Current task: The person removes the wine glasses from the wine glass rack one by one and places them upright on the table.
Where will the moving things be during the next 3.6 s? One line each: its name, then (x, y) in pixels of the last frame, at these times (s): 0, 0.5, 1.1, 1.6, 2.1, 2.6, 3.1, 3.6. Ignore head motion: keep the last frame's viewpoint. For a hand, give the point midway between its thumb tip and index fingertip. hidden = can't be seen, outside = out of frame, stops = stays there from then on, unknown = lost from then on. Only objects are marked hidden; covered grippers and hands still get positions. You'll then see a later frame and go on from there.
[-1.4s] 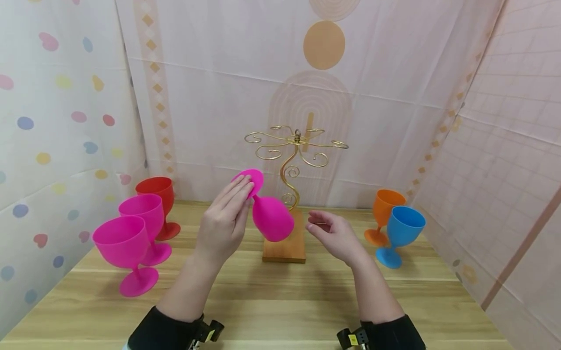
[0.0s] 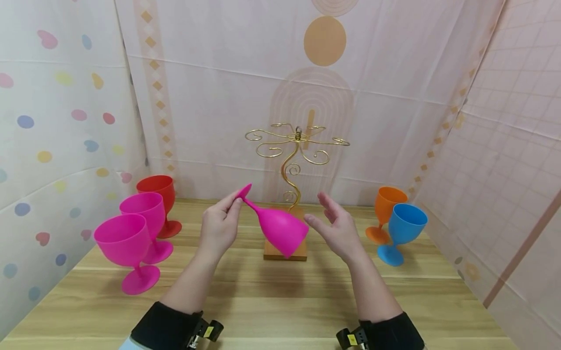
pink plastic wine glass: hidden (280, 223) (283, 213) (283, 209) (287, 209) (295, 211) (303, 209) (311, 210)

